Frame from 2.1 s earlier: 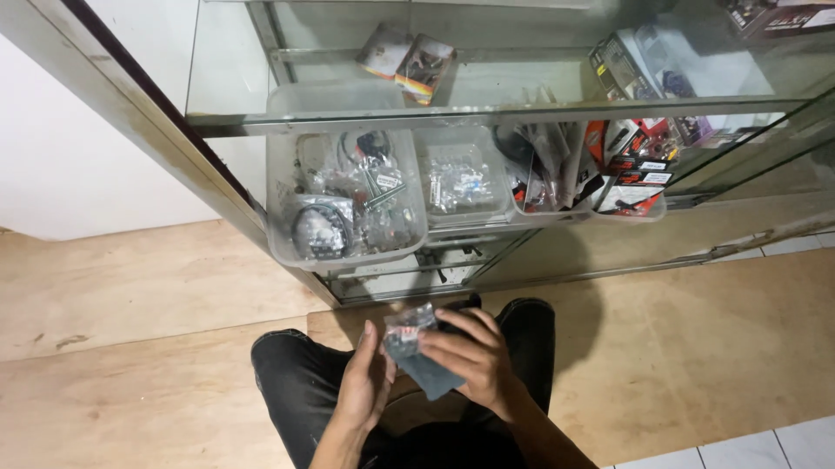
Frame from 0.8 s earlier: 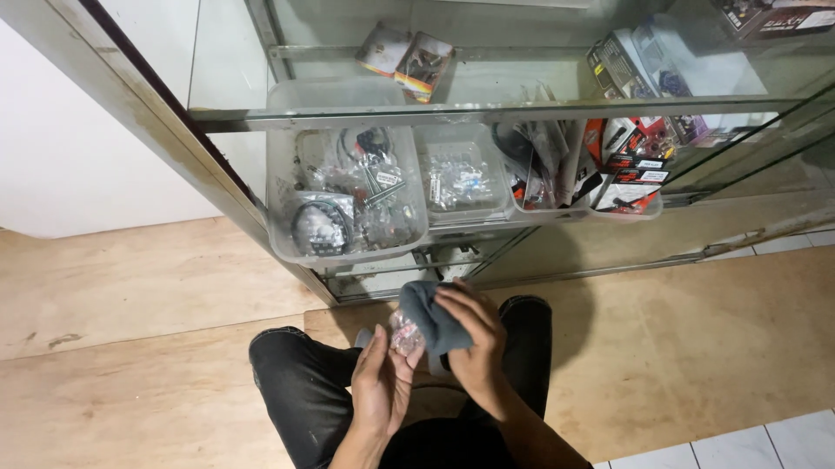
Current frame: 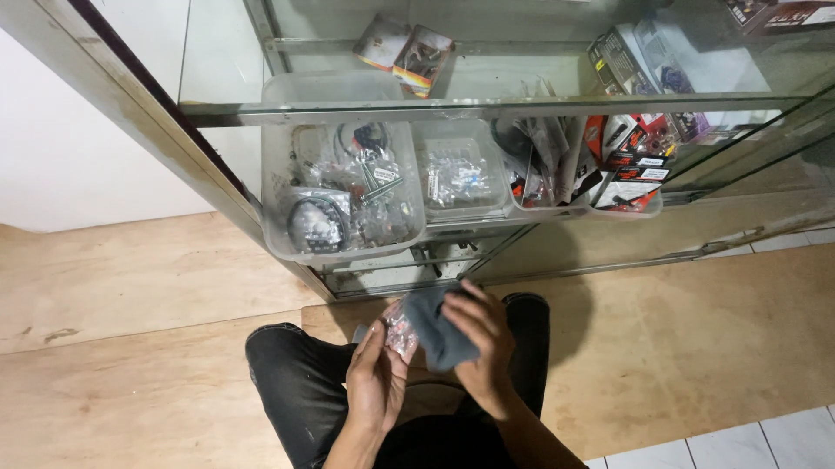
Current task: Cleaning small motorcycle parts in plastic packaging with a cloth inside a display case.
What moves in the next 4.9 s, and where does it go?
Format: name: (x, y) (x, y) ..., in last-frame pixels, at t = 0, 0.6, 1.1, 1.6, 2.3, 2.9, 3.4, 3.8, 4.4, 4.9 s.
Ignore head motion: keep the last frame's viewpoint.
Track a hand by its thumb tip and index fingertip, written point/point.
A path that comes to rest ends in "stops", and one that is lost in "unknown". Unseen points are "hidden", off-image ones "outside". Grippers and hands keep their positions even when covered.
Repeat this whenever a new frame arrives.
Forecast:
dark grey cloth: (436, 326) (444, 322) (438, 330) (409, 347) (425, 344) (433, 330) (435, 321) (401, 361) (404, 360) (442, 323)
small clear packet of metal parts: (398, 331) (398, 326) (394, 325) (396, 328) (398, 334) (398, 336) (401, 332) (398, 313) (397, 313) (399, 331)
left hand: (378, 326)/(400, 303) (370, 329)/(390, 314) (366, 330)/(391, 306) (371, 328)/(404, 327) (376, 326)/(403, 317) (377, 329)/(402, 313) (374, 327)/(400, 310) (371, 328)/(398, 307) (366, 328)/(395, 325) (369, 326)/(399, 310)
right hand: (430, 324)/(442, 304) (444, 317)/(451, 301) (441, 321)/(438, 308) (411, 349)/(407, 333) (406, 352)/(422, 324) (425, 334)/(437, 312) (428, 319)/(435, 305) (398, 371)/(393, 359) (405, 367)/(405, 357) (439, 322)/(450, 305)

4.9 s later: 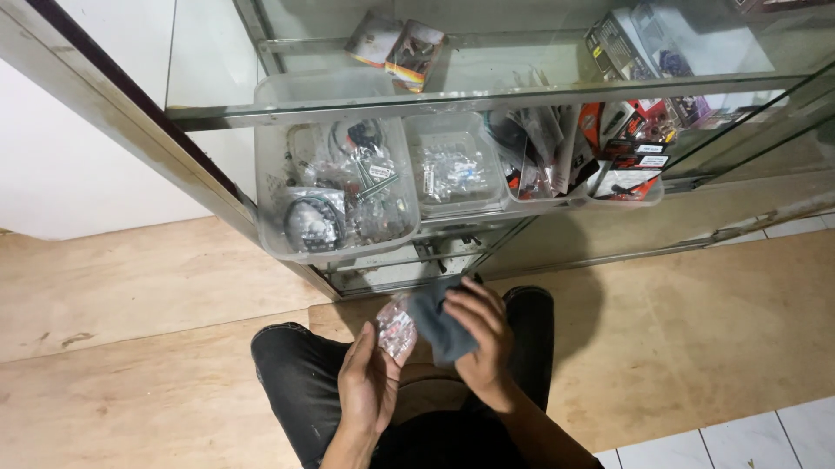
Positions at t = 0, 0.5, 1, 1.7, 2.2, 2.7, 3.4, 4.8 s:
dark grey cloth: (438, 320) (422, 320) (396, 350) (410, 338) (449, 318) (400, 352) (408, 334) (422, 324)
small clear packet of metal parts: (395, 330) (398, 340) (394, 308) (388, 321) (405, 330) (374, 326) (377, 339) (379, 331)
left hand: (365, 326)/(395, 309) (369, 327)/(400, 315) (354, 330)/(386, 314) (368, 325)/(402, 302) (387, 332)/(389, 321) (349, 331)/(398, 295) (343, 333)/(394, 299) (361, 326)/(391, 296)
right hand: (435, 320)/(445, 302) (417, 321)/(424, 305) (396, 354)/(394, 341) (406, 337)/(414, 325) (446, 324)/(442, 298) (399, 351)/(397, 338) (405, 332)/(409, 316) (418, 322)/(420, 305)

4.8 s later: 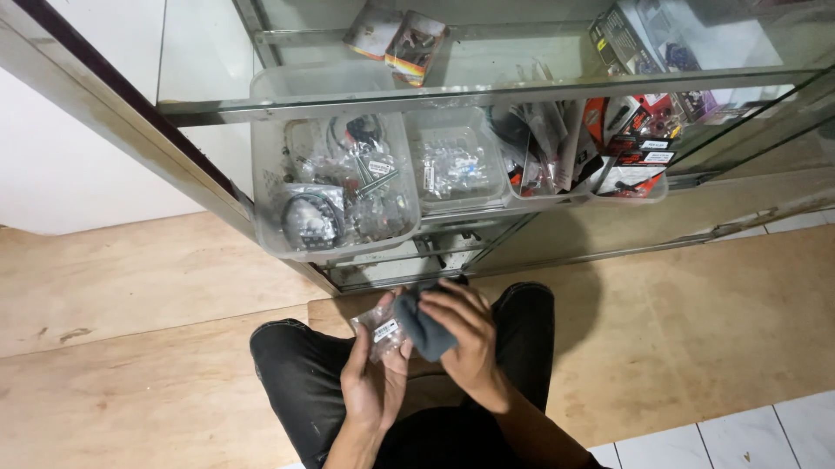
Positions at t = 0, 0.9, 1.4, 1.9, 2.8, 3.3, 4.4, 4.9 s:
dark grey cloth: (423, 323) (409, 351) (429, 319) (423, 317) (449, 344) (422, 346) (435, 327) (412, 337)
small clear packet of metal parts: (380, 330) (380, 318) (383, 330) (384, 332) (389, 325) (400, 307) (395, 344) (389, 356)
left hand: (361, 324)/(391, 295) (356, 326)/(400, 292) (349, 326)/(394, 295) (349, 333)/(389, 298) (370, 324)/(398, 302) (368, 327)/(380, 295) (387, 334)/(415, 326) (363, 322)/(413, 316)
right hand: (419, 321)/(421, 304) (400, 354)/(413, 335) (438, 320)/(434, 298) (420, 316)/(425, 295) (513, 403)/(454, 317) (423, 343)/(423, 315) (426, 327)/(436, 309) (413, 339)/(406, 328)

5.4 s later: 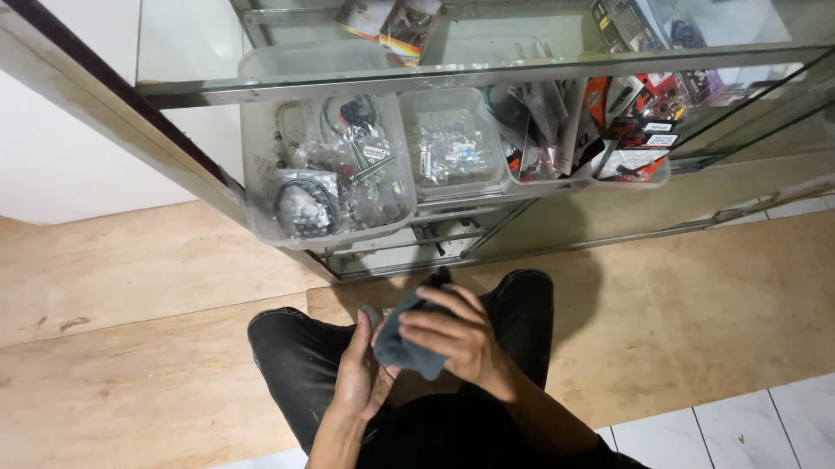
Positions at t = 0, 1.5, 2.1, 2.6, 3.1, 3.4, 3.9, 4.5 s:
dark grey cloth: (404, 334) (411, 358) (418, 328) (445, 315) (407, 352) (428, 323) (423, 317) (429, 308)
small clear packet of metal parts: hidden (388, 312) (391, 322) (400, 325) (391, 310) (386, 301) (392, 325) (402, 325)
left hand: (358, 315)/(412, 313) (356, 309)/(395, 285) (369, 319)/(410, 304) (396, 320)/(402, 298) (405, 340)/(402, 304) (381, 318)/(393, 296) (362, 317)/(396, 299) (365, 315)/(393, 305)
right hand: (402, 341)/(401, 331) (418, 364)/(403, 357) (419, 326)/(419, 313) (442, 313)/(438, 288) (411, 352)/(407, 330) (428, 323)/(431, 297) (418, 318)/(424, 302) (426, 306)/(433, 292)

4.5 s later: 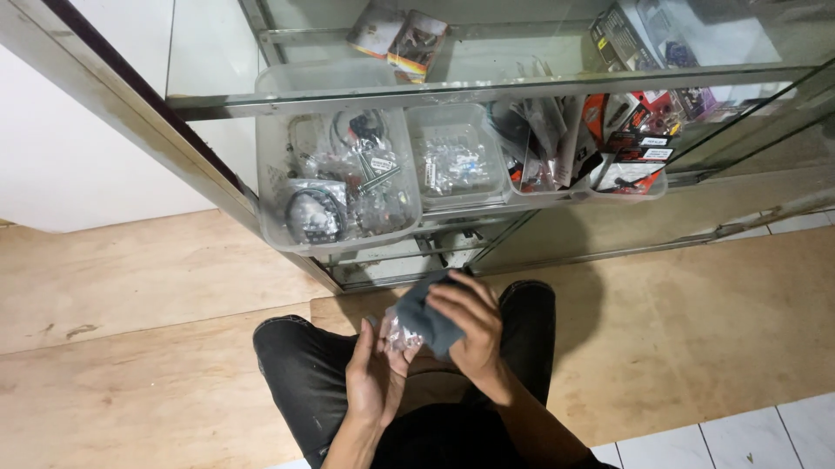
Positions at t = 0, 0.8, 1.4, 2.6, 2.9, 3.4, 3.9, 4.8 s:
dark grey cloth: (427, 314) (420, 325) (411, 335) (417, 319) (420, 320) (404, 358) (421, 321) (432, 317)
small clear packet of metal parts: (399, 331) (390, 335) hidden (395, 342) (385, 322) (391, 313) (396, 339) (398, 326)
left hand: (364, 321)/(391, 311) (365, 322)/(401, 307) (364, 323)/(403, 304) (366, 325)/(397, 313) (356, 322)/(392, 297) (340, 328)/(393, 294) (352, 326)/(402, 303) (377, 330)/(394, 309)
right hand: (424, 313)/(430, 299) (417, 328)/(423, 314) (409, 340)/(411, 326) (416, 321)/(418, 303) (419, 323)/(420, 306) (406, 362)/(400, 348) (419, 320)/(423, 306) (435, 317)/(433, 297)

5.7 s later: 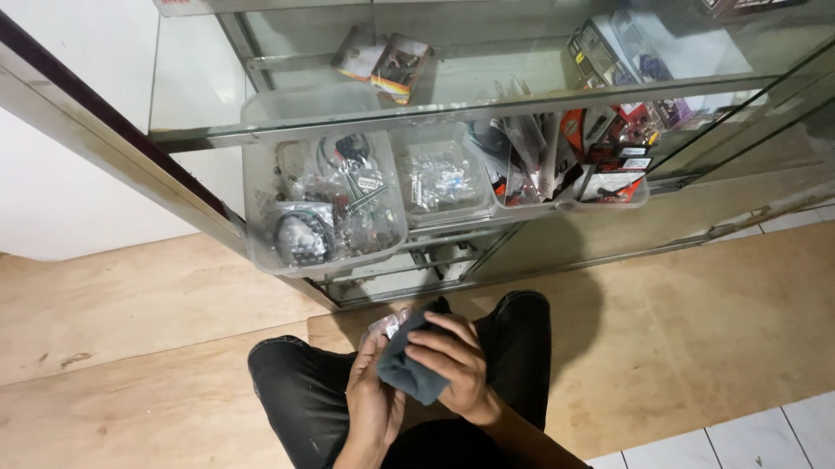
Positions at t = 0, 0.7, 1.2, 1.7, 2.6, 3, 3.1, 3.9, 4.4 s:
dark grey cloth: (411, 361) (423, 366) (407, 358) (413, 353) (454, 322) (442, 328) (442, 330) (448, 341) (454, 337)
small clear packet of metal parts: (389, 328) (393, 338) (396, 321) (402, 315) (410, 310) (458, 181) (457, 172) hidden hidden
clear bag with black ring-shaped part: (303, 234) (303, 234) (303, 234) (303, 234) (303, 234) (303, 234) (303, 234) (313, 218) (311, 268)
left hand: (382, 344)/(393, 322) (401, 346)/(397, 323) (370, 353)/(402, 341) (373, 347)/(404, 330) (418, 320)/(421, 299) (447, 199)/(448, 167) (444, 183)/(445, 157) (318, 237)/(311, 218) (308, 282)/(300, 231)
right hand: (408, 365)/(405, 350) (417, 370)/(415, 346) (405, 363)/(405, 342) (412, 355)/(409, 340) (460, 319)/(457, 303) (455, 333)/(445, 313) (453, 338)/(444, 315) (461, 349)/(450, 326) (466, 346)/(461, 325)

